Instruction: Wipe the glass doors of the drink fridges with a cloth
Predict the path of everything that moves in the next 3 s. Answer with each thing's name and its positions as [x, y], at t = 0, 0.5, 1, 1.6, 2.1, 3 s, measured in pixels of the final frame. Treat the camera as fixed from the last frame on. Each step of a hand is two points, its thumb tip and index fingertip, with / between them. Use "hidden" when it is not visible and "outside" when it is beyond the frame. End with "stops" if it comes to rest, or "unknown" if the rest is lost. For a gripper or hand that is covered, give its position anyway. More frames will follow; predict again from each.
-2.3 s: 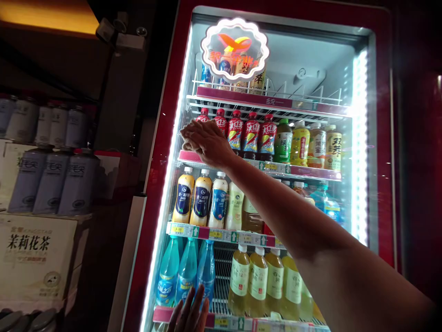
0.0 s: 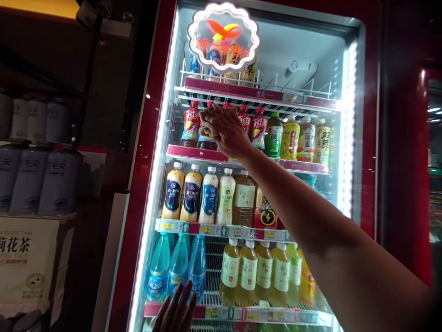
beige cleaning cloth: [211, 123] [233, 120] [250, 119] [262, 127] [282, 122] [301, 130]
right hand: [210, 128]/[202, 116] [227, 130]/[223, 115] [242, 130]/[239, 114] [257, 136]/[252, 120] [272, 135]/[268, 119] [291, 141]/[291, 124]

